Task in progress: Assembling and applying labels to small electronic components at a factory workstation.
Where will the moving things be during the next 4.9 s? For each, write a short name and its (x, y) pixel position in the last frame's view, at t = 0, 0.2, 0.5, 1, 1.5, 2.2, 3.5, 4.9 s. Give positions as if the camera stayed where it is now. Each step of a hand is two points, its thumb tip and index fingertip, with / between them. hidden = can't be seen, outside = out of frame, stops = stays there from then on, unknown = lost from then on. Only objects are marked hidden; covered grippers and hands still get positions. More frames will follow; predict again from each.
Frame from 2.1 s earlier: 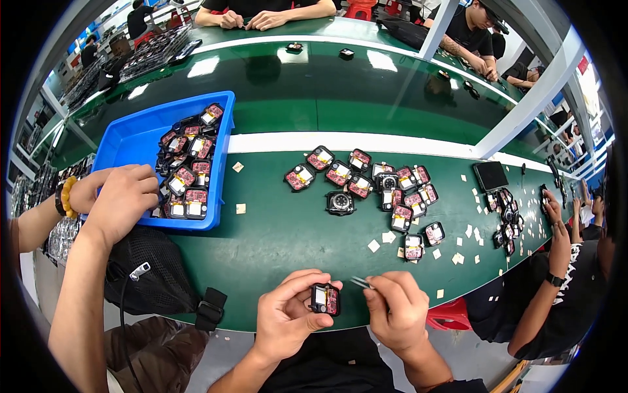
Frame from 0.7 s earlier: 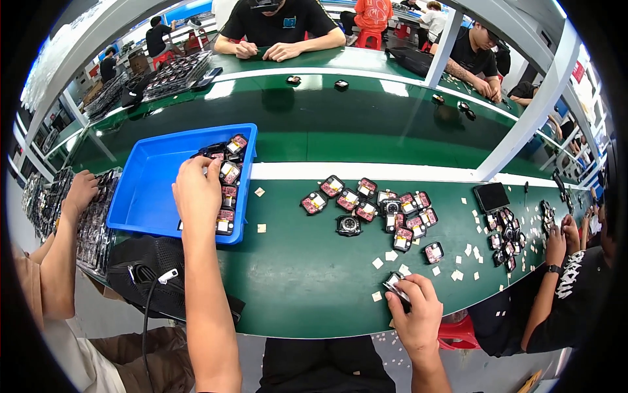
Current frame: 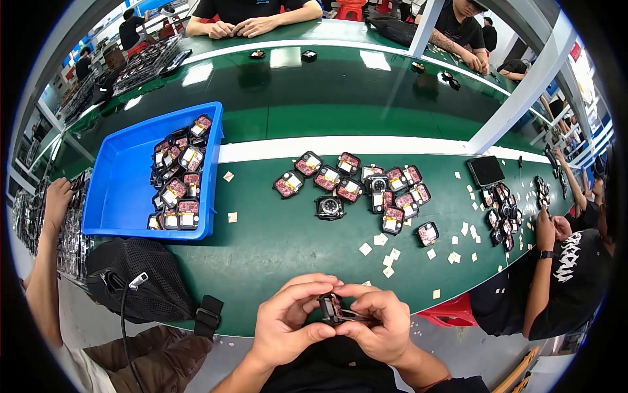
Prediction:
metal tweezers: (355, 316) (351, 313) (338, 293) (338, 293) (341, 292) (340, 292) (400, 270) (406, 287)
open black smartwatch case: (331, 309) (327, 303) (314, 298) (318, 299) (320, 299) (320, 300) (315, 310) hidden
open black smartwatch case: (427, 234) (427, 234) (427, 234) (427, 234) (427, 234) (427, 234) (427, 234) (396, 267)
left hand: (334, 332)/(327, 283) (334, 326)/(327, 278) (312, 317)/(313, 270) (319, 316)/(317, 273) (322, 315)/(320, 272) (322, 318)/(320, 273) (321, 332)/(314, 284) (285, 212)/(283, 190)
right hand: (329, 330)/(354, 302) (326, 324)/(349, 301) (347, 300)/(347, 288) (348, 299)/(347, 290) (351, 298)/(350, 290) (347, 297)/(347, 290) (400, 279)/(403, 265) (384, 285)/(404, 261)

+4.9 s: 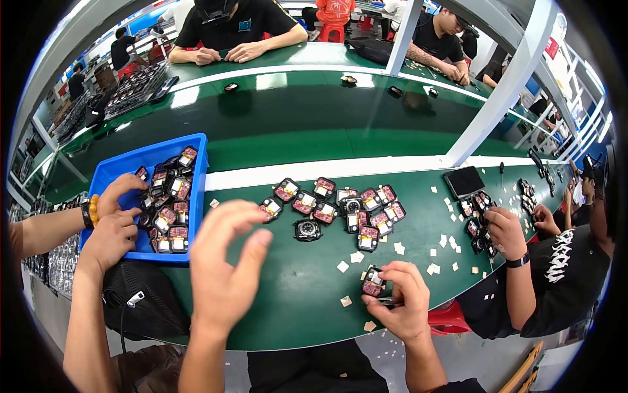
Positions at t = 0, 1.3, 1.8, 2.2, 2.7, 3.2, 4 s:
metal tweezers: (387, 301) (329, 306) stops
open black smartwatch case: (374, 282) (307, 310) (300, 308) stops
left hand: (263, 236)/(259, 216) (315, 328)/(310, 290) (317, 331)/(306, 289) stops
right hand: (365, 299)/(381, 276) (333, 309)/(336, 301) stops

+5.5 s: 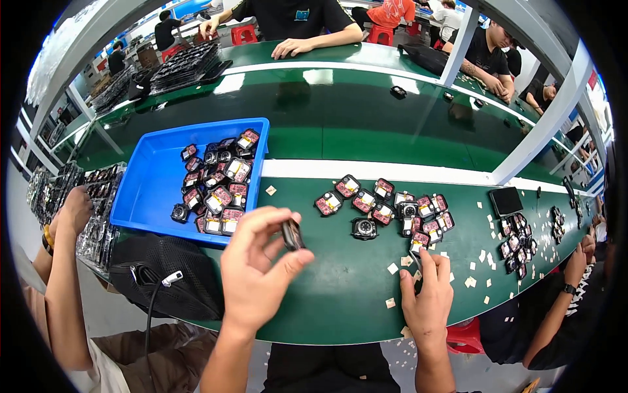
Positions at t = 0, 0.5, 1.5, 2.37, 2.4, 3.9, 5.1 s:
metal tweezers: (416, 260) (409, 260) (392, 310) (360, 304) (360, 304) (386, 286) (418, 209)
open black smartwatch case: (291, 236) (199, 176) hidden hidden hidden hidden hidden
open black smartwatch case: (419, 243) (415, 245) (379, 311) (348, 308) (348, 308) (340, 310) hidden
left hand: (309, 256)/(285, 214) (209, 171)/(199, 170) (362, 319)/(376, 302) (342, 330)/(339, 287) (343, 331)/(340, 288) (340, 328)/(332, 289) (270, 156)/(263, 143)
right hand: (407, 273)/(422, 252) (397, 273)/(415, 253) (370, 322)/(367, 315) (373, 310)/(374, 302) (373, 310)/(374, 303) (390, 295)/(393, 285) (418, 214)/(415, 194)

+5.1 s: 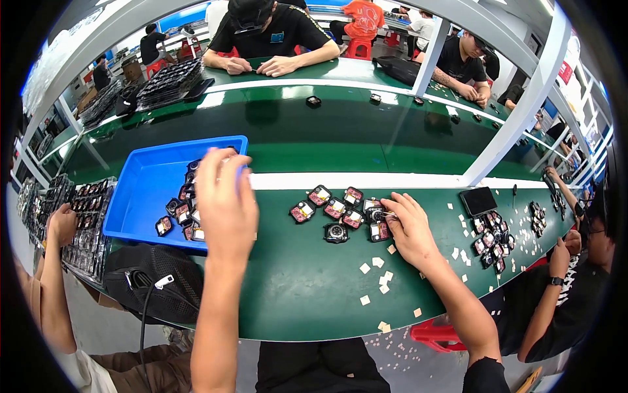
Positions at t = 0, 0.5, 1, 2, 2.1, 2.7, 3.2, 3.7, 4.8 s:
metal tweezers: (391, 215) (372, 219) (348, 259) (344, 304) (339, 307) (338, 305) (324, 308) stops
pile of smartwatch cases: (352, 215) (344, 222) (322, 257) (329, 254) stops
open black smartwatch case: hidden hidden hidden (313, 310) (313, 314) (299, 311) (310, 315) stops
left hand: (250, 171)/(244, 160) (354, 245)/(350, 204) (332, 284)/(323, 241) (321, 329)/(304, 299) (320, 331)/(303, 301) (288, 321)/(295, 290) (308, 333)/(302, 297) (313, 335)/(305, 299) (313, 333)/(304, 299)
right hand: (391, 219)/(387, 201) (372, 222)/(366, 203) (349, 262)/(338, 239) (322, 307)/(321, 298) (325, 310)/(322, 299) (327, 316)/(337, 295) (336, 314)/(335, 305) (336, 315)/(336, 308) (335, 317)/(332, 310)

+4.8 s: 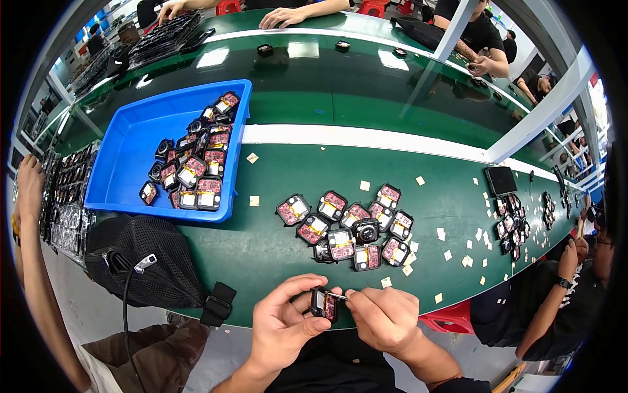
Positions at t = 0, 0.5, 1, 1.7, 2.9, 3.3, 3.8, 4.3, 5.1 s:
metal tweezers: (338, 296) (363, 271) (362, 290) (383, 295) (354, 291) (354, 292) (349, 288) (343, 271) (370, 318)
open black smartwatch case: (325, 305) (260, 261) (186, 156) hidden hidden hidden hidden hidden hidden
open black smartwatch case: (367, 256) (368, 256) (368, 277) (360, 296) (338, 301) (339, 300) (327, 294) (207, 172) hidden
open black smartwatch case: (341, 245) (341, 245) (341, 245) (341, 245) (341, 245) (341, 245) (341, 245) (348, 259) (351, 297)
left hand: (330, 325)/(319, 280) (273, 294)/(244, 234) (198, 151)/(187, 150) (351, 310)/(361, 291) (341, 322)/(331, 273) (343, 320)/(334, 273) (332, 315)/(318, 266) (212, 183)/(199, 164) (351, 326)/(345, 278)
right hand: (352, 301)/(351, 294) (354, 283)/(370, 262) (356, 298)/(368, 277) (349, 317)/(366, 293) (361, 295)/(367, 289) (361, 296)/(367, 289) (356, 292)/(361, 284) (336, 278)/(350, 262) (335, 317)/(369, 293)

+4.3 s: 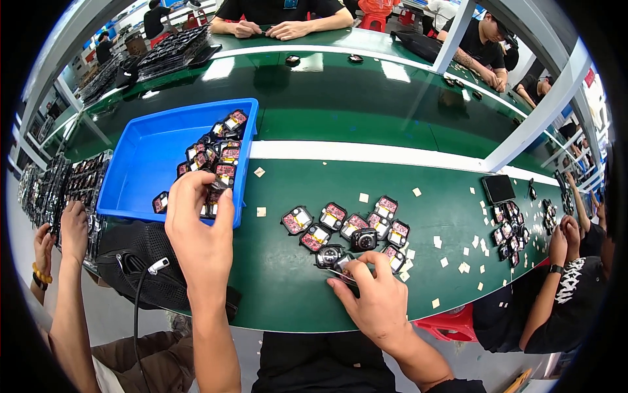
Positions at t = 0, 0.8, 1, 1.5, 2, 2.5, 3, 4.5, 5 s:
metal tweezers: (342, 277) (366, 319) (366, 320) (349, 291) (350, 289) (350, 289) (351, 291) (350, 290) (358, 292)
open black smartwatch case: (346, 265) (347, 297) (344, 299) (335, 297) (337, 296) (338, 296) (338, 296) (338, 297) (323, 294)
left hand: (222, 195)/(211, 177) (348, 325)/(343, 281) (341, 324)/(337, 279) (332, 319)/(325, 276) (333, 318)/(327, 275) (336, 316)/(329, 275) (334, 317)/(329, 277) (335, 315)/(331, 276) (318, 318)/(313, 271)
right hand: (336, 283)/(349, 268) (334, 318)/(365, 295) (330, 330)/(363, 298) (355, 298)/(363, 291) (356, 297)/(363, 289) stops

